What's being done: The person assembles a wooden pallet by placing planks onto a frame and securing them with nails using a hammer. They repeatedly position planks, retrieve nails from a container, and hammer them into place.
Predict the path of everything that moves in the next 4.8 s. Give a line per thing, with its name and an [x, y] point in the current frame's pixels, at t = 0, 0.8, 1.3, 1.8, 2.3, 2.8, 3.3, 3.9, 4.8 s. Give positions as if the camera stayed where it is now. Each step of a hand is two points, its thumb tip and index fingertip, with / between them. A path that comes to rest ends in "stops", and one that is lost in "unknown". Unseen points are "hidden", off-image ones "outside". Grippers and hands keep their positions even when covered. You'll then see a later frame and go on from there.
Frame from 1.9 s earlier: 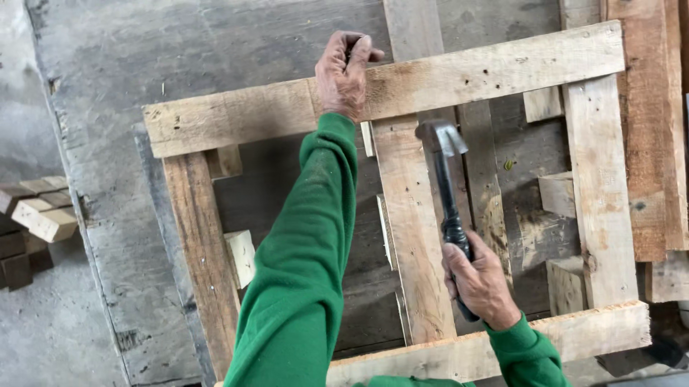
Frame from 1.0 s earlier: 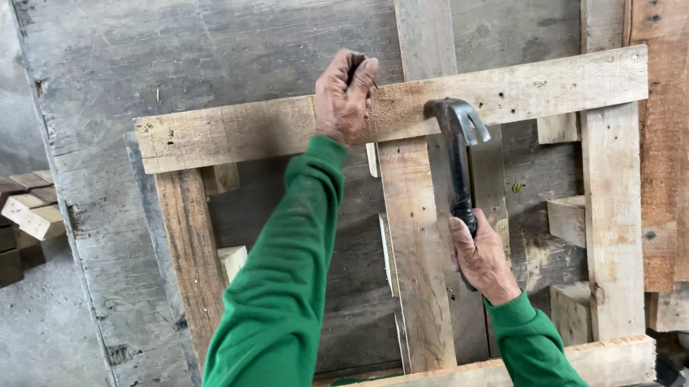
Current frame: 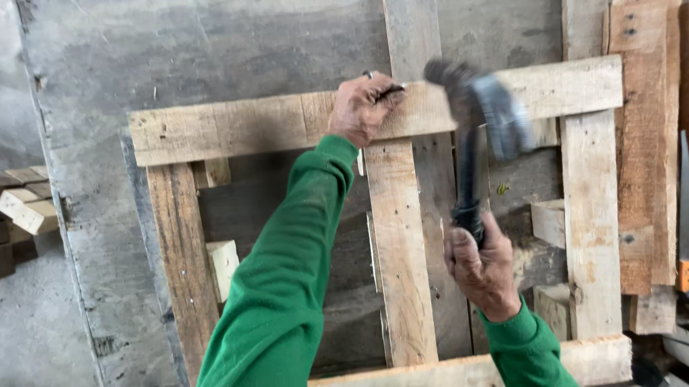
claw hammer with black handle: [472, 161] [496, 192] [424, 284] [419, 280] [436, 201] [480, 157] [469, 152] [586, 175] [473, 265]
left hand: [403, 94]/[398, 90] [385, 77]/[387, 81] [384, 79]/[373, 78] unknown
right hand: [457, 228]/[456, 228] [481, 258]/[473, 263] [427, 335]/[430, 343] [425, 335]/[428, 336] [433, 253]/[432, 258] [472, 212]/[461, 216] [490, 213]/[472, 212] [517, 209]/[498, 192] [487, 328]/[489, 317]

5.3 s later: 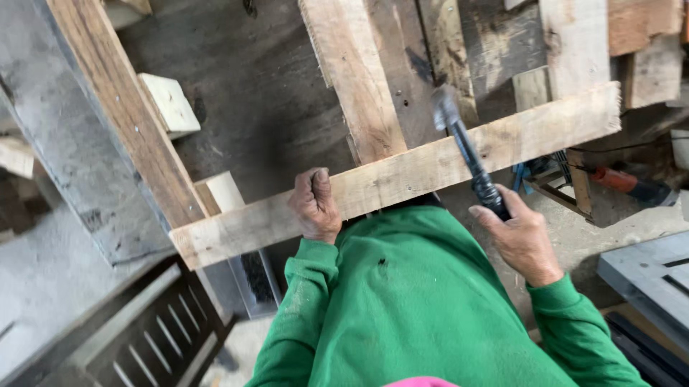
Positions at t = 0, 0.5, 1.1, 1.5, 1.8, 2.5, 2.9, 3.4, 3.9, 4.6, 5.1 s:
claw hammer with black handle: [467, 153] [459, 167] [603, 123] [624, 125] outside outside stops
wooden pallet frame: [350, 54] [357, 78] outside outside stops
left hand: [322, 177]/[322, 177] [312, 165]/[316, 167] [356, 133]/[336, 148] [348, 134]/[336, 147] [434, 126]/[439, 125] [648, 36]/[620, 48] [654, 25]/[628, 40] [658, 23]/[631, 39] [652, 27]/[623, 42] [649, 27]/[616, 42] [650, 32]/[631, 41]
right hand: [475, 214]/[487, 194] [437, 209]/[452, 206] [572, 170]/[570, 177] [615, 176]/[613, 178] [671, 102]/[674, 91] outside outside outside outside outside outside

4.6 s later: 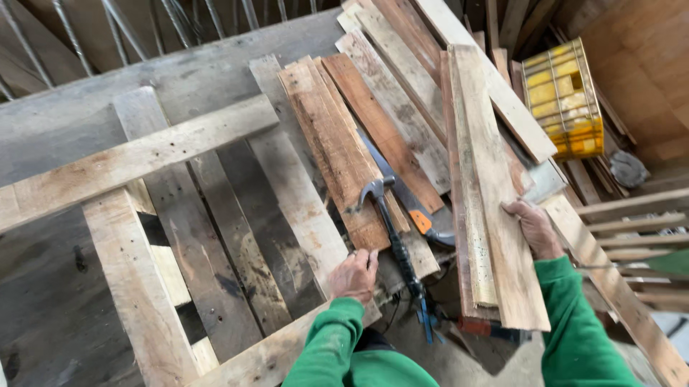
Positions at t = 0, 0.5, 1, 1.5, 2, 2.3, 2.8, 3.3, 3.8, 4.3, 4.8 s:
tan plank with dark end: [497, 193] [471, 219] [304, 230] [226, 274] [233, 271] [204, 241] [192, 217] [192, 217] [188, 230] [121, 281] [121, 281]
wide yellowish plank: [472, 199] [445, 235] [307, 263] [217, 304] [211, 299] [211, 299] [191, 291] [218, 332] [229, 350] [205, 361] [143, 223]
dark reddish-brown plank: [456, 193] [431, 220] [286, 266] [229, 316] [267, 344] stops
left hand: [377, 251]/[367, 260] [386, 249]/[385, 251] [320, 304]/[325, 310] [142, 361]/[135, 359] [147, 334]/[115, 318] [113, 302]/[83, 290] [107, 299]/[110, 321] [140, 347]/[141, 354] [45, 298]/[63, 314] outside/[72, 371] [90, 279]/[65, 272]
right hand: [505, 206]/[495, 202] [465, 242]/[461, 231] [381, 280]/[370, 234] [242, 298]/[225, 270] [243, 282]/[229, 258] [220, 253]/[217, 230] [206, 264]/[217, 251] [239, 298]/[261, 287] [245, 317]/[252, 305] [264, 294]/[271, 283] [185, 213]/[187, 201]

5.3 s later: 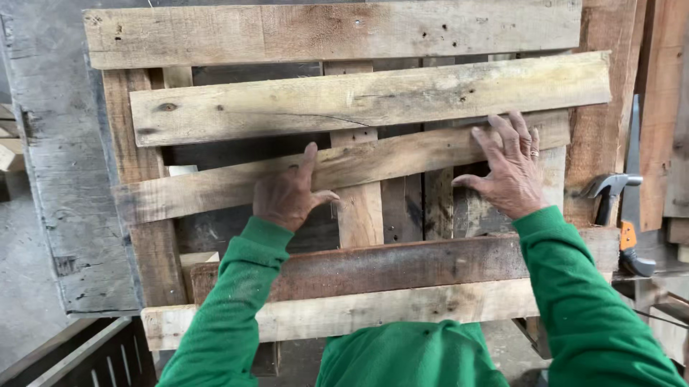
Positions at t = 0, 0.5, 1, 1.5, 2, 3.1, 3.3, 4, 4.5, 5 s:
tan plank with dark end: [355, 164] [354, 201] [366, 204] [366, 204] [366, 204] [380, 191] [394, 198] [492, 226] stops
wide yellowish plank: [366, 99] [366, 99] [364, 104] [359, 113] [362, 114] [371, 120] stops
dark reddish-brown plank: [404, 267] [404, 267] [404, 267] [404, 267] [404, 267] [404, 267] [404, 267] [398, 236] [381, 246] [411, 240]
left hand: [337, 203]/[312, 150] [323, 225]/[309, 174] [260, 128]/[270, 139] [243, 138]/[259, 157] [243, 140]/[257, 155] [299, 221]/[279, 171] [309, 214]/[289, 161] [433, 246]/[402, 233] [408, 313]/[392, 289] [375, 272]/[351, 251]
right hand: [459, 183]/[479, 133] [483, 207]/[491, 179] [599, 99]/[600, 92] [586, 109]/[585, 102] [587, 114]/[584, 108] [573, 179]/[573, 175] [575, 181]/[575, 176] [610, 236]/[609, 229] [601, 267]/[591, 257] [594, 276]/[590, 267]

